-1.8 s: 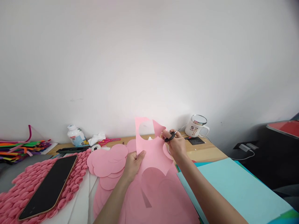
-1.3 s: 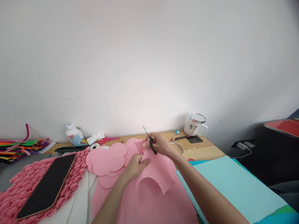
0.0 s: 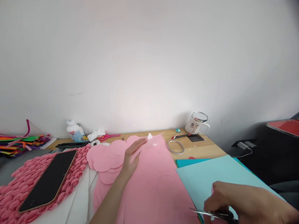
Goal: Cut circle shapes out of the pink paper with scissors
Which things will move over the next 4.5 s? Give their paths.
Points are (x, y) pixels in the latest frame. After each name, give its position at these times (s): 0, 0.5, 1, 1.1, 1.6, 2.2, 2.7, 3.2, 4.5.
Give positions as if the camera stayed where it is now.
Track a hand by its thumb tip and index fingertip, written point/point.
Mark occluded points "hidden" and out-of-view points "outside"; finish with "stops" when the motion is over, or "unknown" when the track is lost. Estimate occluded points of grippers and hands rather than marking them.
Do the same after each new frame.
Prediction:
black-handled scissors: (179, 140) (175, 151) (164, 145) (164, 145) (151, 154) (152, 153) (153, 152) stops
pink paper piece with traced circle: (150, 153) (154, 154) (146, 145) (145, 143) (135, 140) (137, 140) (138, 141) stops
left hand: (146, 149)/(148, 144) (145, 153)/(152, 146) (150, 151)/(150, 155) (148, 148)/(146, 158) (142, 144)/(142, 156) (144, 146)/(142, 154) (146, 144)/(146, 146) (146, 144)/(147, 143) (149, 150)/(148, 150)

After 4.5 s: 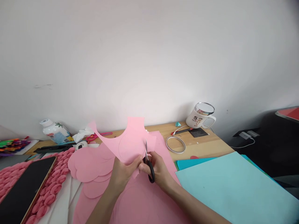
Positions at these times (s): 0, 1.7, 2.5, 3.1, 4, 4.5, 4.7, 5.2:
black-handled scissors: (147, 159) (149, 160) (148, 159) (149, 157) (149, 157) (149, 156) (149, 156) (152, 155)
pink paper piece with traced circle: (131, 145) hidden (131, 146) (133, 145) (132, 144) (132, 142) (132, 142) (136, 136)
right hand: (138, 168)/(144, 162) (138, 167)/(146, 160) (138, 167)/(145, 161) (139, 168)/(146, 154) (140, 163)/(146, 153) (140, 163)/(153, 158) (140, 162)/(153, 158) (142, 158)/(152, 156)

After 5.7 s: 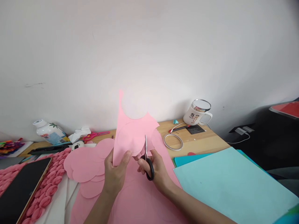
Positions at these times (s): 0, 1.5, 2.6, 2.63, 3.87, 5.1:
pink paper piece with traced circle: (131, 138) (132, 140) (131, 139) (131, 139) (127, 145) (126, 144)
left hand: (132, 152)/(132, 152) (141, 155)/(142, 156) (134, 155)/(134, 157) (134, 155)/(134, 157) (132, 156)/(134, 156) (134, 154)/(132, 158)
right hand: (137, 159)/(145, 157) (138, 162)/(145, 157) (139, 159)/(146, 150) (139, 159)/(146, 149) (135, 167)/(148, 151) (135, 165)/(146, 153)

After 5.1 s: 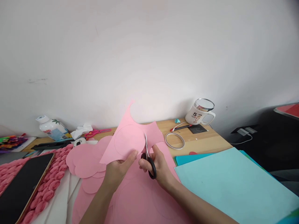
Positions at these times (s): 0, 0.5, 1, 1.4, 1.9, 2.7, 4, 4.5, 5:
pink paper piece with traced circle: (128, 141) (128, 140) (125, 143) (121, 141) (120, 142) (126, 143) (125, 144) (125, 143) (125, 141)
left hand: (136, 151)/(134, 156) (134, 151)/(133, 150) (135, 150)/(133, 159) (132, 148)/(130, 152) (131, 148)/(128, 148) (137, 153)/(136, 155) (135, 153)/(132, 154) (134, 154)/(129, 159) (130, 149)/(129, 153)
right hand: (136, 163)/(147, 151) (136, 163)/(147, 153) (134, 165)/(147, 152) (136, 167)/(145, 148) (134, 170)/(143, 155) (138, 167)/(142, 160) (138, 164)/(141, 161) (138, 163)/(143, 163) (138, 164)/(144, 166)

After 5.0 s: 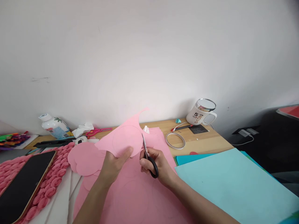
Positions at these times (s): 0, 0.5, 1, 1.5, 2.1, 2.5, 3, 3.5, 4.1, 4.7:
left hand: (131, 147)/(130, 152) (138, 151)/(136, 145) (137, 151)/(135, 145) (135, 152)/(132, 154) (135, 148)/(134, 155) (137, 152)/(135, 155) (138, 153)/(137, 156) (137, 153)/(133, 156) (135, 153)/(131, 153) (138, 153)/(133, 160)
right hand: (138, 162)/(145, 165) (138, 164)/(142, 160) (138, 164)/(142, 161) (138, 163)/(142, 161) (137, 162)/(143, 166) (137, 167)/(141, 161) (136, 166)/(140, 163) (137, 164)/(140, 162) (137, 163)/(143, 166) (136, 165)/(140, 162)

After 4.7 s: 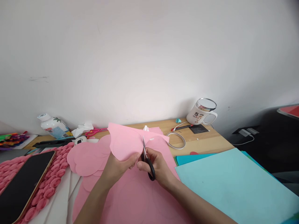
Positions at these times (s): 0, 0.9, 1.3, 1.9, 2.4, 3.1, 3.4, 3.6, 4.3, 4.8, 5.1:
left hand: (138, 153)/(133, 160) (138, 153)/(133, 157) (136, 154)/(132, 155) (132, 146)/(129, 162) (138, 151)/(130, 165) (138, 151)/(131, 164) (137, 151)/(130, 165) (136, 151)/(128, 166) (135, 149)/(126, 165) (136, 149)/(128, 166) (138, 151)/(130, 166)

